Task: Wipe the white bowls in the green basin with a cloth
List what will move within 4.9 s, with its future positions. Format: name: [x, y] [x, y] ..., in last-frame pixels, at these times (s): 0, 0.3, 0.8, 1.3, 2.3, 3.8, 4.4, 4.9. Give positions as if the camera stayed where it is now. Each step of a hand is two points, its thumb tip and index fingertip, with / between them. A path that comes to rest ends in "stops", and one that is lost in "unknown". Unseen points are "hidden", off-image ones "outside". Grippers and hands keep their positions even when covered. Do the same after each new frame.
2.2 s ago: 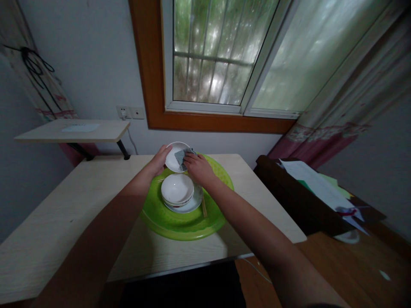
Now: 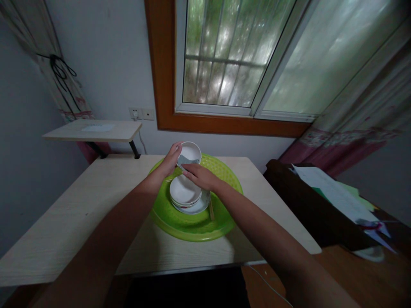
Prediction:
right hand: [184, 172]/[180, 167] [184, 171]/[179, 166] [189, 176]/[186, 166] [196, 167]/[192, 165] [195, 169]/[193, 170] [195, 172]/[190, 170] [186, 171]/[185, 169] [184, 173]/[183, 167]

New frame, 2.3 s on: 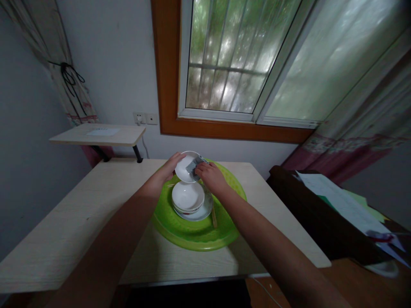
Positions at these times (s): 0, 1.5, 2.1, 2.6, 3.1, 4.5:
right hand: [197, 175]/[196, 175] [197, 178]/[193, 176] [189, 176]/[187, 174] [187, 178]/[186, 172] [188, 180]/[184, 170] [196, 178]/[190, 171]

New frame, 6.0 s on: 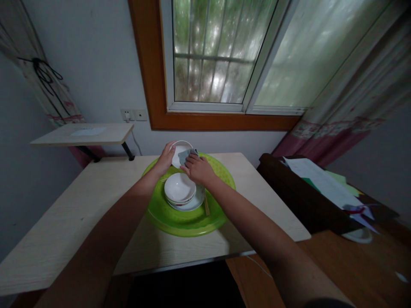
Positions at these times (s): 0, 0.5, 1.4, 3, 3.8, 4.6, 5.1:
grey-blue cloth: [186, 157] [179, 160] [181, 162] [177, 162] [185, 157] [183, 160] [185, 157]
right hand: [181, 167]/[184, 166] [176, 169]/[172, 163] [178, 167]/[175, 166] [177, 172]/[172, 163] [189, 166]/[186, 165] stops

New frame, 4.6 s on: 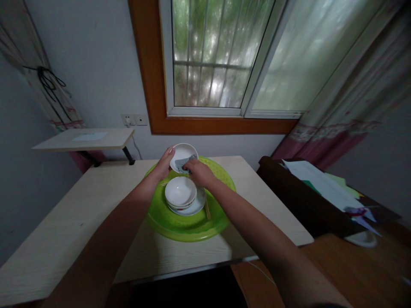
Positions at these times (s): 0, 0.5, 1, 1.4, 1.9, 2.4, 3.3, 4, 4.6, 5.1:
grey-blue cloth: [183, 163] [185, 161] [179, 167] [184, 159] [176, 170] [181, 164] [178, 162] [180, 164] [182, 161] [178, 166]
right hand: [189, 172]/[184, 170] [189, 172]/[186, 170] [178, 174]/[173, 170] [182, 171]/[184, 169] [179, 177]/[173, 163] [183, 175]/[177, 153] [177, 177]/[174, 169] [177, 178]/[176, 173] [182, 170]/[183, 171] [177, 179]/[173, 171]

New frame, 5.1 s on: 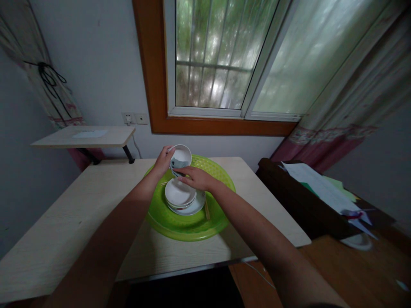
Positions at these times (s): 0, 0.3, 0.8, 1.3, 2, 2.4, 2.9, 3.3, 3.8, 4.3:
right hand: [178, 179]/[173, 171] [181, 173]/[181, 174] [180, 176]/[177, 173] [177, 178]/[174, 161] [182, 168]/[182, 166] [180, 171]/[175, 167] [182, 169]/[182, 161] [178, 176]/[172, 168] [182, 168]/[182, 159] [182, 172]/[181, 163]

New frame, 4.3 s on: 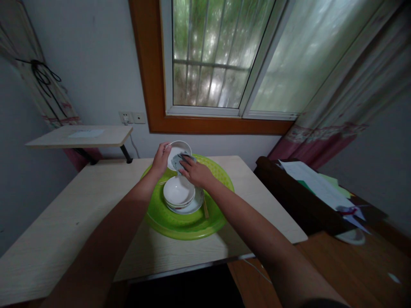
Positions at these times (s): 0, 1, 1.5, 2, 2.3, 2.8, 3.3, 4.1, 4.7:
grey-blue cloth: [179, 162] [181, 160] [173, 168] [179, 164] [174, 169] [181, 161] [176, 167] [181, 163] [181, 163]
right hand: [180, 171]/[179, 162] [182, 166]/[182, 159] [179, 170]/[172, 166] [181, 172]/[180, 163] [179, 176]/[174, 167] [190, 167]/[183, 159] [184, 175]/[177, 164] [191, 167]/[182, 160] [190, 166]/[183, 161]

